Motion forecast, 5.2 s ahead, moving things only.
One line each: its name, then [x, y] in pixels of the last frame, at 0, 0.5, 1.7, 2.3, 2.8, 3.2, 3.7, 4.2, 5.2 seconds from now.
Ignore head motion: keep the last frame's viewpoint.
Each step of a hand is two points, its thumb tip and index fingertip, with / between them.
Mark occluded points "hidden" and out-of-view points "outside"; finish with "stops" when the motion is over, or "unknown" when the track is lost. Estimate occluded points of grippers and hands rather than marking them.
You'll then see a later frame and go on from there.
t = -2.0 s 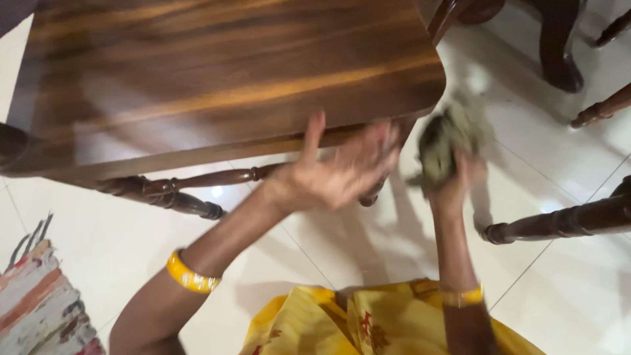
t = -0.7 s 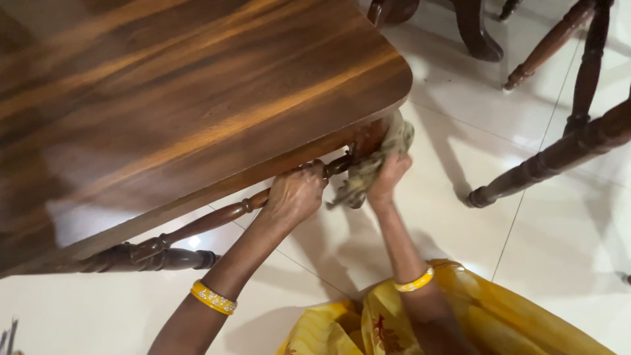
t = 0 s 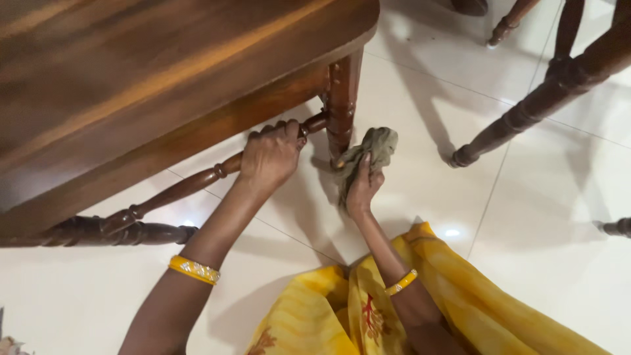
olive-green cleaning cloth: [367, 158] [358, 152] [356, 158] [341, 174] [344, 161] [351, 163] [360, 165] [336, 162] [339, 167]
left hand: [298, 140]/[288, 131] [313, 145]/[299, 123] [311, 148]/[327, 119] [285, 84]/[303, 62] [277, 84]/[290, 59] [281, 85]/[291, 56] [287, 94]/[291, 59] [292, 82]/[307, 57] [297, 74]/[306, 50]
right hand: [361, 155]/[358, 157] [347, 114]/[335, 118] [332, 156]/[316, 140] [320, 141]/[317, 129] [335, 160]/[316, 150] [347, 168]/[334, 159] [369, 155]/[363, 148] [340, 125]/[329, 125] [358, 132]/[342, 134]

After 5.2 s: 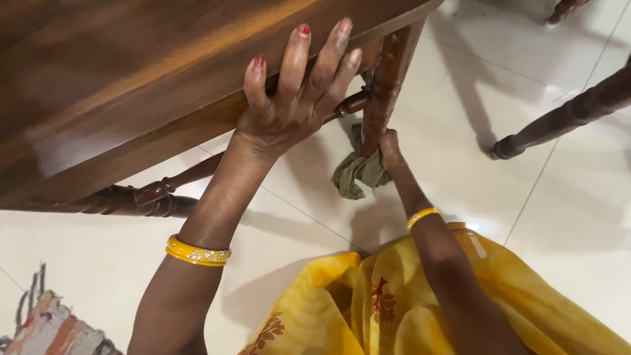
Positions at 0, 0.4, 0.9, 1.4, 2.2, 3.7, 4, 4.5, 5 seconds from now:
olive-green cleaning cloth: [359, 170] [362, 171] [426, 57] [403, 55] [383, 78] [153, 172] [208, 214] [232, 196] [321, 125]
left hand: [326, 76]/[337, 53] [312, 67]/[326, 33] [324, 62]/[315, 15] [318, 63]/[305, 10] [330, 72]/[312, 13] [242, 98]/[206, 20] [233, 95]/[200, 26] [196, 83]/[199, 16] [201, 95]/[199, 18]
right hand: [383, 135]/[365, 135] [385, 148]/[382, 145] [395, 55]/[418, 23] [393, 55]/[397, 32] [362, 103]/[371, 79] [146, 192]/[138, 172] [150, 168]/[145, 149] [221, 188]/[195, 170] [324, 123]/[311, 103]

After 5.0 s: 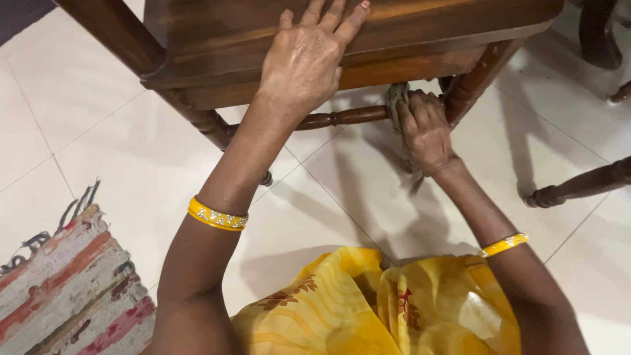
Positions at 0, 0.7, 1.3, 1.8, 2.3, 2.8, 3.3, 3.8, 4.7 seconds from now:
olive-green cleaning cloth: [402, 123] [291, 157] [285, 169] [328, 139] [261, 143] [302, 148] [399, 142] [414, 157] [291, 180]
left hand: [330, 64]/[360, 2] [345, 48]/[360, 4] [337, 67]/[351, 28] [205, 113]/[191, 94] [199, 113]/[205, 96] [198, 111]/[201, 95] [190, 106]/[185, 93] [168, 86]/[146, 82] [215, 118]/[193, 99]
right hand: [405, 122]/[401, 101] [242, 143]/[252, 129] [262, 136]/[255, 104] [340, 155]/[317, 126] [254, 138]/[242, 114] [310, 133]/[293, 106] [423, 135]/[413, 114] [437, 126]/[428, 127] [307, 153]/[299, 148]

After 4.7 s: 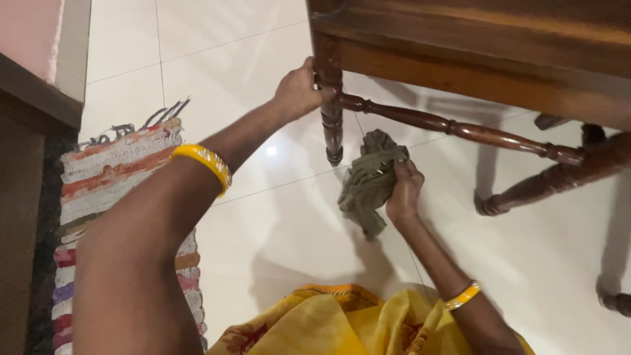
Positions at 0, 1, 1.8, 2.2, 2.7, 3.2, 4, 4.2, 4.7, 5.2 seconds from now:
olive-green cleaning cloth: [371, 179] [340, 165] [347, 151] [340, 176] [354, 183] [342, 166] [347, 156] [346, 138] [340, 135] [328, 121]
left hand: [332, 94]/[319, 69] [357, 113]/[343, 102] [290, 108]/[307, 117] [291, 139]/[296, 148] [300, 224]/[303, 204] [330, 163]/[331, 139] [324, 174]/[319, 152] [323, 168]/[314, 148] [314, 165]/[305, 150] [328, 169]/[321, 152]
right hand: [399, 160]/[392, 153] [354, 135]/[351, 129] [328, 144]/[323, 137] [338, 146]/[329, 138] [357, 168]/[361, 155] [360, 135]/[359, 127] [351, 152]/[357, 144] [342, 134]/[354, 115] [344, 114]/[344, 108] [319, 134]/[318, 118]

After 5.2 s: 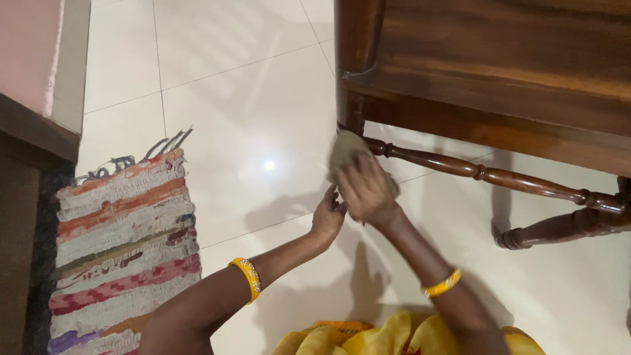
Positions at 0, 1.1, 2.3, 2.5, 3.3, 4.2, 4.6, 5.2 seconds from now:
olive-green cleaning cloth: [353, 163] [379, 214] [368, 232] [371, 231] [363, 242] [376, 215] [386, 215] [375, 227]
left hand: [345, 203]/[335, 184] [335, 207]/[329, 192] [344, 278]/[338, 232] stops
right hand: [343, 176]/[343, 160] [390, 192]/[393, 180] [377, 224]/[378, 215] [380, 211]/[377, 204] [367, 229]/[365, 220] [361, 220]/[357, 209] [376, 229]/[368, 218] [370, 178]/[353, 185]

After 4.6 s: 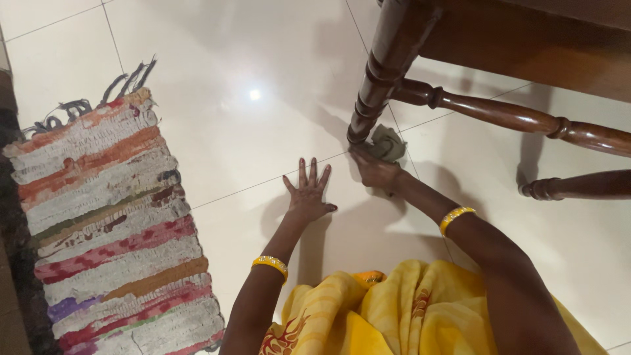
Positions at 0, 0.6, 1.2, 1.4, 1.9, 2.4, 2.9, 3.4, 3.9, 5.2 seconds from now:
olive-green cleaning cloth: [385, 148] [374, 162] [367, 166] [365, 173] [369, 170] [389, 165] [388, 181] [393, 78] [386, 107] [429, 93]
right hand: [373, 163]/[364, 151] [371, 106]/[350, 114] [363, 121]/[353, 121] [363, 134]/[356, 134] [333, 164]/[324, 140] [353, 175]/[351, 148] [387, 167]/[375, 157] [384, 145]/[363, 121] [355, 46]/[352, 27] [405, 28]/outside

